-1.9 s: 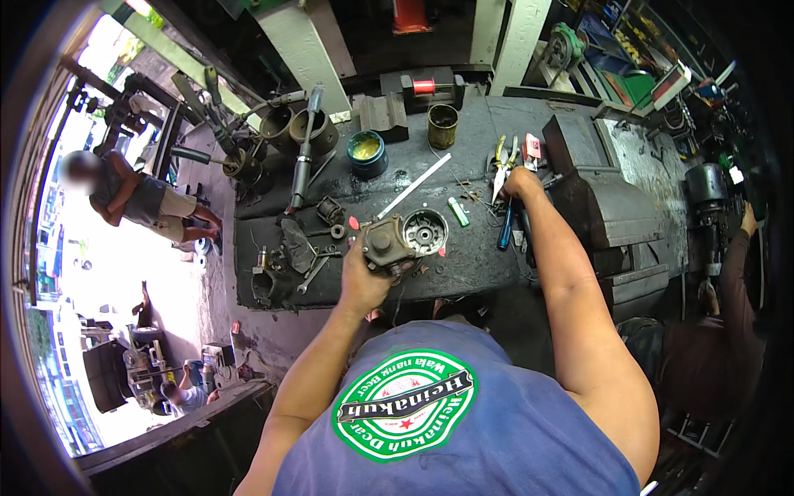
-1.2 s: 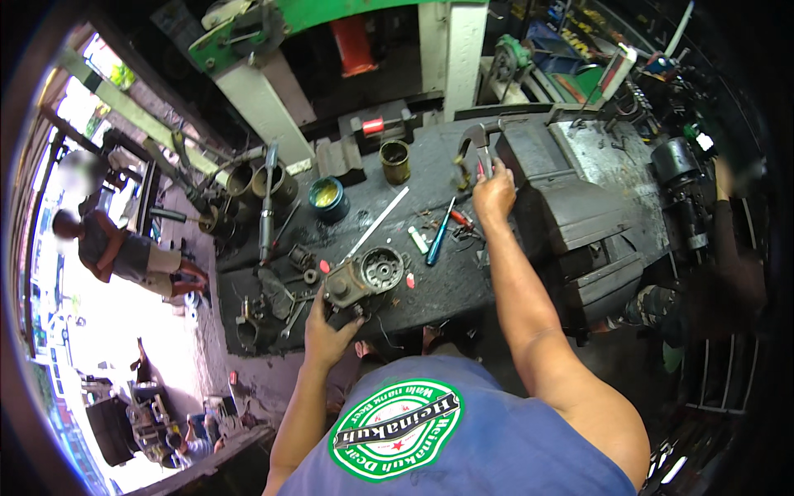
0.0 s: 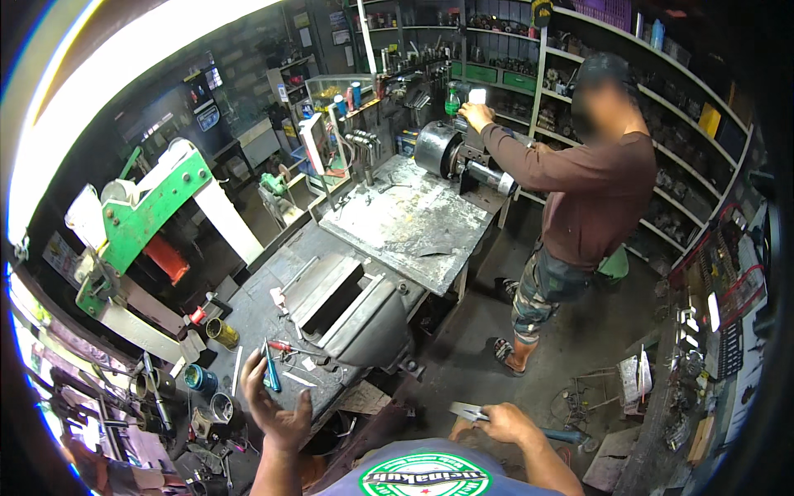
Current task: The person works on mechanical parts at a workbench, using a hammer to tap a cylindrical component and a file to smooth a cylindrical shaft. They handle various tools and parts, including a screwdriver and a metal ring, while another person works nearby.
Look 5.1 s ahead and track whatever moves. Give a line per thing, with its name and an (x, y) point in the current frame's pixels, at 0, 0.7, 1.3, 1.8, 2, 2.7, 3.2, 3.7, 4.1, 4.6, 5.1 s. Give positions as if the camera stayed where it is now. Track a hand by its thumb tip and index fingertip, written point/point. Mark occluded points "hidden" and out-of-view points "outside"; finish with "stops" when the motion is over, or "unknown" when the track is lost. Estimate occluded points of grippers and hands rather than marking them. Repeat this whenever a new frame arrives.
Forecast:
claw hammer with blue grip: (478, 414) hidden hidden hidden hidden hidden (451, 409) (341, 393) (337, 391) (341, 392) (331, 391)
large blue screwdriver with metal strike cap: (341, 105) (341, 105) (324, 101) (327, 72) (275, 94) (152, 381) (182, 403) (194, 396) stops
left hand: (304, 391)/(253, 366) (343, 123)/(334, 99) (327, 95)/(314, 94) (322, 69)/(317, 69) (282, 107)/(269, 99) (169, 386)/(143, 368) (196, 401)/(179, 397) (203, 395)/(188, 390) stops
right hand: (476, 425)/(480, 417) (537, 309)/(545, 310) (465, 132)/(464, 133) (466, 130)/(464, 129) (507, 216)/(506, 217) (529, 406)/(538, 405) (445, 420)/(461, 413) (343, 403)/(351, 395) (343, 401)/(349, 391) (340, 405)/(351, 399) (334, 402)/(344, 395)

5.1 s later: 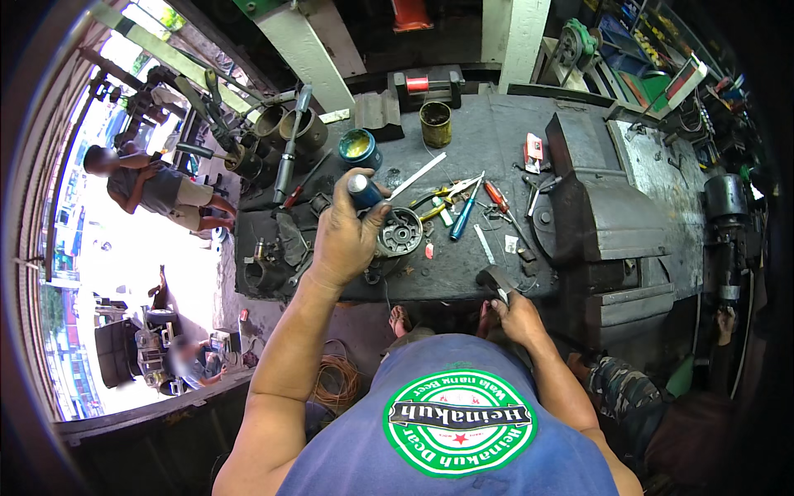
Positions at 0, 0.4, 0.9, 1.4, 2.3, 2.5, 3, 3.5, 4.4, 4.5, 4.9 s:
claw hammer with blue grip: (499, 285) (513, 265) (455, 168) (399, 178) (488, 156) (497, 156) (495, 163) (487, 166) (473, 166) (437, 150) (385, 9)
large blue screwdriver with metal strike cap: (365, 193) (369, 196) (385, 197) (386, 203) (364, 196) (357, 196) (360, 197) (357, 198) (371, 197) (376, 196) (382, 193)
left hand: (386, 202)/(367, 172) (389, 209)/(368, 178) (397, 214)/(380, 186) (399, 215)/(384, 193) (383, 207)/(370, 191) (382, 208)/(369, 192) (383, 207)/(368, 192) (381, 208)/(367, 194) (390, 210)/(376, 192) (395, 211)/(379, 189) (399, 211)/(380, 193)
right hand: (494, 301)/(504, 297) (502, 286)/(507, 274) (451, 212)/(460, 190) (413, 209)/(419, 187) (477, 187)/(487, 181) (490, 190)/(498, 181) (486, 195)/(497, 188) (477, 201)/(486, 187) (468, 202)/(475, 186) (443, 195)/(453, 177) (362, 114)/(368, 88)

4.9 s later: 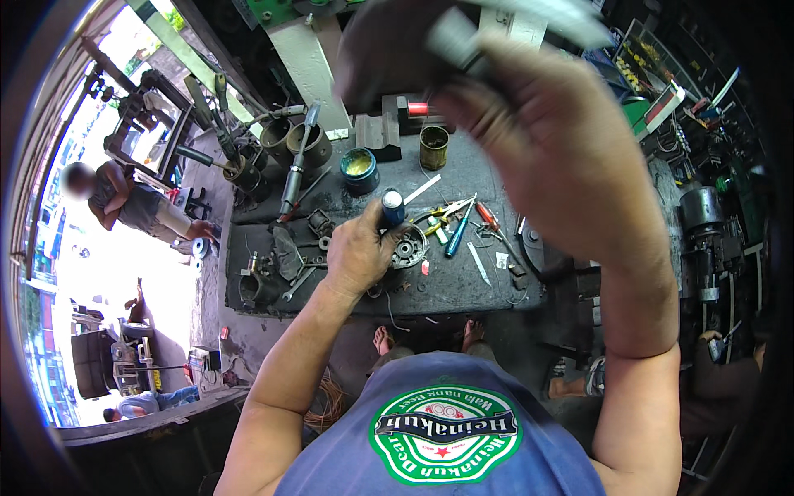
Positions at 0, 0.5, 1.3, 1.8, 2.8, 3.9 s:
claw hammer with blue grip: (453, 43) (507, 175) (513, 204) (474, 177) (409, 192) (534, 215)
large blue screwdriver with metal strike cap: (392, 208) (372, 212) (374, 214) (378, 220) (386, 232) (364, 220)
left hand: (408, 225)/(389, 208) (394, 220)/(380, 207) (398, 223)/(383, 209) (400, 230)/(385, 215) (404, 238)/(387, 222) (390, 228)/(372, 218)
right hand: (426, 128)/(424, 107) (492, 204)/(492, 199) (504, 230)/(510, 224) (475, 216)/(472, 198) (432, 215)/(441, 194) (523, 234)/(523, 224)

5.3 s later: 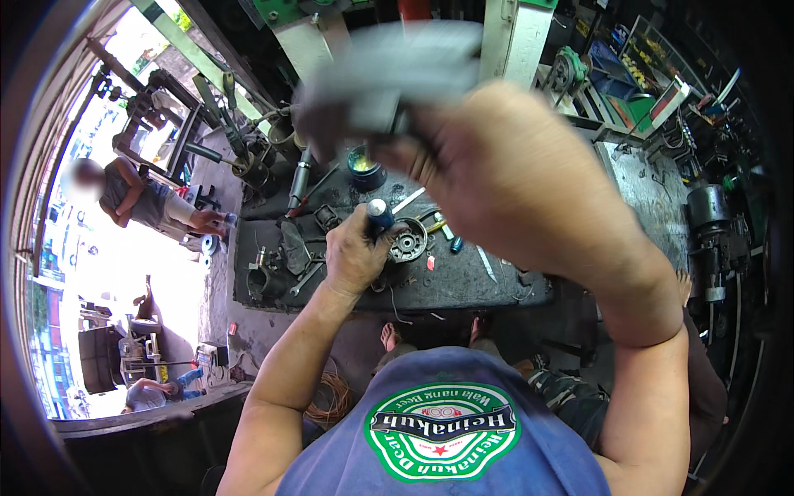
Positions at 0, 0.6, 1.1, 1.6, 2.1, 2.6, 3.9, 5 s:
claw hammer with blue grip: (391, 99) (511, 155) (511, 175) (388, 186) (496, 168) (538, 217) (399, 188) (499, 195)
large blue screwdriver with metal strike cap: (380, 216) (360, 217) (368, 221) (372, 228) (358, 219) (363, 231) (382, 227) (366, 217)
left hand: (404, 226)/(380, 214) (386, 224)/(369, 212) (396, 227)/(375, 216) (398, 230)/(384, 216) (388, 224)/(372, 213) (385, 241)/(376, 221) (404, 232)/(384, 214) (393, 227)/(380, 217)
right hand: (402, 171)/(407, 148) (501, 187)/(501, 182) (502, 205)/(505, 202) (427, 216)/(432, 198) (482, 216)/(479, 201) (525, 241)/(526, 232) (418, 211)/(436, 196) (493, 219)/(499, 220)

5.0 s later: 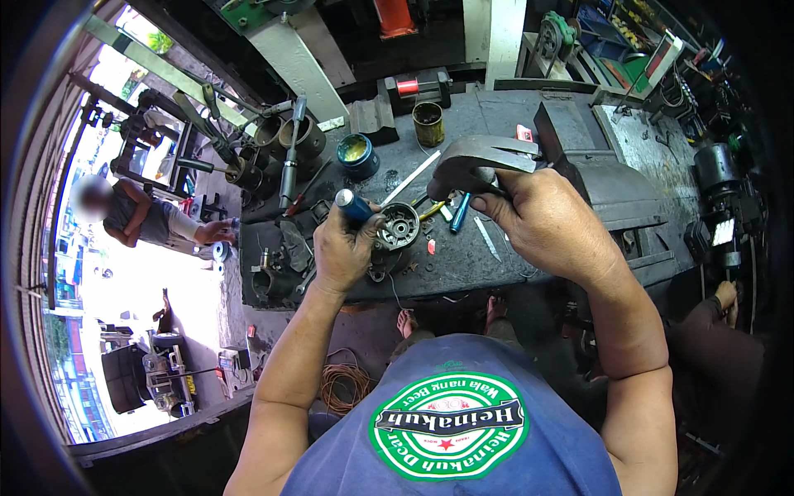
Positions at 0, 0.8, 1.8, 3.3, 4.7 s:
claw hammer with blue grip: (484, 169) (363, 85) (531, 205) (415, 176) (461, 166)
large blue screwdriver with metal strike cap: (354, 207) (370, 199) (390, 194) (396, 207) (393, 209)
left hand: (382, 215)/(368, 205) (394, 212)/(373, 198) (396, 215)/(393, 186) (405, 224)/(392, 202) (400, 229)/(390, 199)
right hand: (478, 196)/(488, 196) (370, 160)/(397, 151) (520, 230)/(527, 225) (428, 203)/(452, 193) (456, 200)/(475, 193)

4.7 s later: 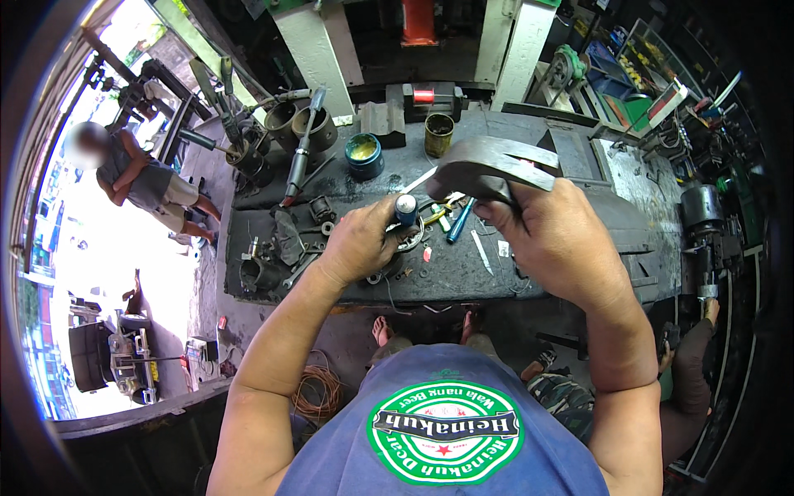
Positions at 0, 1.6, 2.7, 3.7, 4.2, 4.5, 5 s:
claw hammer with blue grip: (493, 176) (540, 200) (512, 187) (473, 146) (443, 154) (440, 156) (439, 163)
large blue screwdriver with metal strike cap: (406, 211) (376, 205) (387, 199) (394, 194) (398, 200) stops
left hand: (409, 231)/(404, 201) (397, 217)/(387, 199) (402, 216)/(393, 197) (406, 214)/(393, 189) stops
right hand: (486, 207)/(500, 203) (525, 224)/(527, 211) (501, 219)/(502, 199) (464, 185)/(465, 168) (450, 190)/(463, 179) (444, 192)/(460, 184) (447, 193)/(468, 186)

